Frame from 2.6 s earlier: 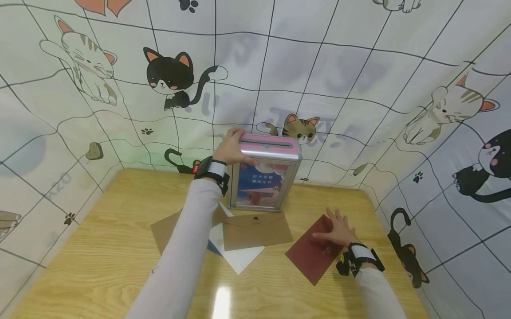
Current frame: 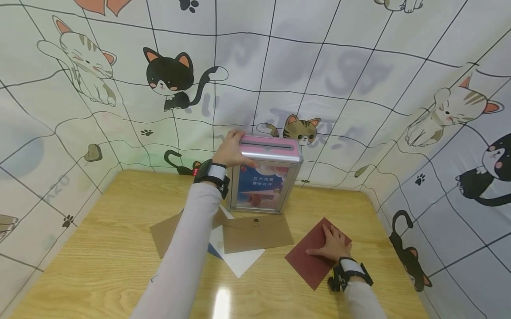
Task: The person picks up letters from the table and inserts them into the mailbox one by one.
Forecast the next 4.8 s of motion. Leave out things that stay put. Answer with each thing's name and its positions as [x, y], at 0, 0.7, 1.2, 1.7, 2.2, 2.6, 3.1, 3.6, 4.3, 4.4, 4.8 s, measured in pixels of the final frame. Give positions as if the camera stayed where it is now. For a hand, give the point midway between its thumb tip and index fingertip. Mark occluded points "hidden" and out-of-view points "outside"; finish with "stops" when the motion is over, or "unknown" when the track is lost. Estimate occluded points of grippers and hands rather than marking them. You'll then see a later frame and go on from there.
dark red envelope: [319, 253] [321, 256] [320, 255] [319, 257] [321, 255] [321, 255] [323, 250] [323, 241] [317, 223] [316, 219] [312, 211]
right hand: [320, 238] [325, 238] [328, 236] [337, 239] [342, 239] [345, 236] [345, 228] [348, 222] [349, 210] [349, 208] [346, 204]

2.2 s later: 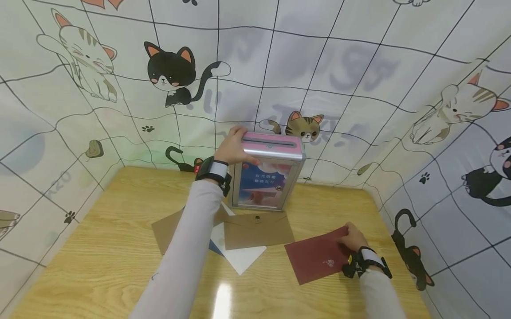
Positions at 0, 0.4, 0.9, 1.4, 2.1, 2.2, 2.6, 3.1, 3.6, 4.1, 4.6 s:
dark red envelope: [323, 253] [323, 253] [324, 248] [325, 239] [320, 221] [319, 218] [314, 209] [304, 196] [296, 198] [300, 193] [296, 181]
right hand: [344, 237] [347, 234] [347, 226] [351, 221] [352, 209] [351, 206] [349, 203] [342, 201] [340, 210] [338, 207] [329, 207]

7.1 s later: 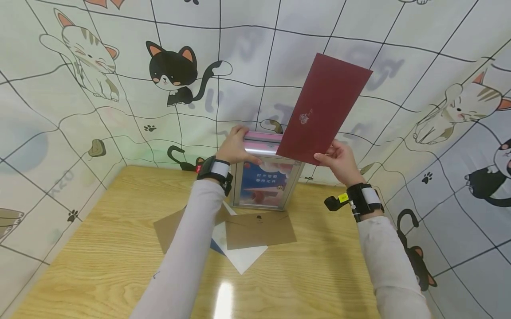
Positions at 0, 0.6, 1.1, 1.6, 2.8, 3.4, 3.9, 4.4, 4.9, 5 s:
dark red envelope: [323, 111] [314, 93] [314, 85] [310, 79] [297, 96] [283, 102] [273, 108] [260, 118] hidden hidden
right hand: [317, 148] [311, 131] [308, 125] [304, 119] [294, 128] [290, 131] [289, 137] [292, 140] [291, 137] [292, 133]

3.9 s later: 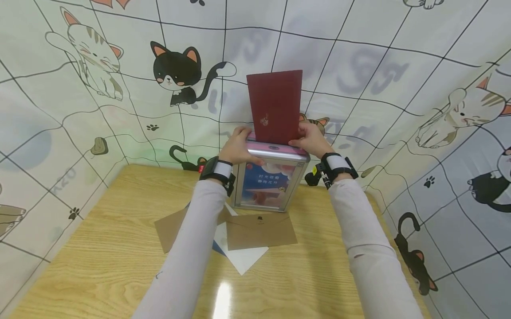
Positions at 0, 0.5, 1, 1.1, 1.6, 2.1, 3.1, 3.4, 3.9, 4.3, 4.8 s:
dark red envelope: [276, 110] [262, 119] hidden hidden hidden hidden hidden hidden hidden hidden hidden
right hand: [292, 139] [295, 142] [293, 138] [294, 135] [293, 134] [287, 142] [288, 149] stops

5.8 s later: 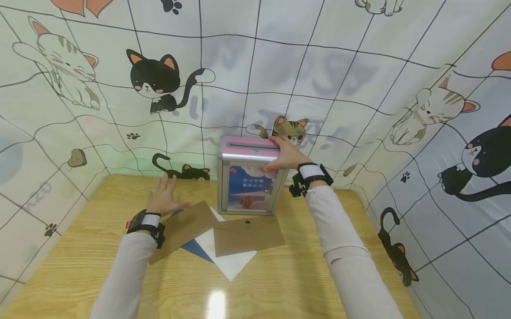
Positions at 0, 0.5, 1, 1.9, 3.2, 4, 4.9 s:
left hand: [185, 190] [183, 193] [181, 199] [185, 209] [193, 219] stops

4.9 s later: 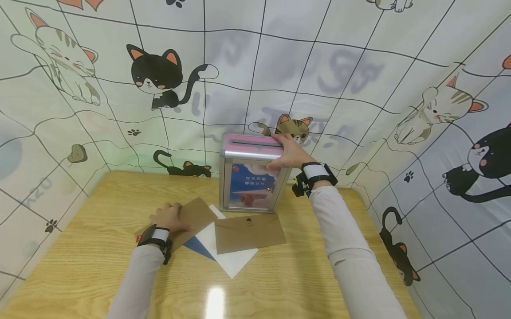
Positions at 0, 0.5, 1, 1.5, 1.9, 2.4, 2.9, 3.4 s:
plain brown envelope: [179, 226] [178, 227] [178, 227] [179, 227] [179, 224] [179, 219] [176, 207] [171, 193]
left hand: [190, 217] [184, 215] [180, 211] [180, 209] [179, 206] [176, 201] [170, 191] [160, 178]

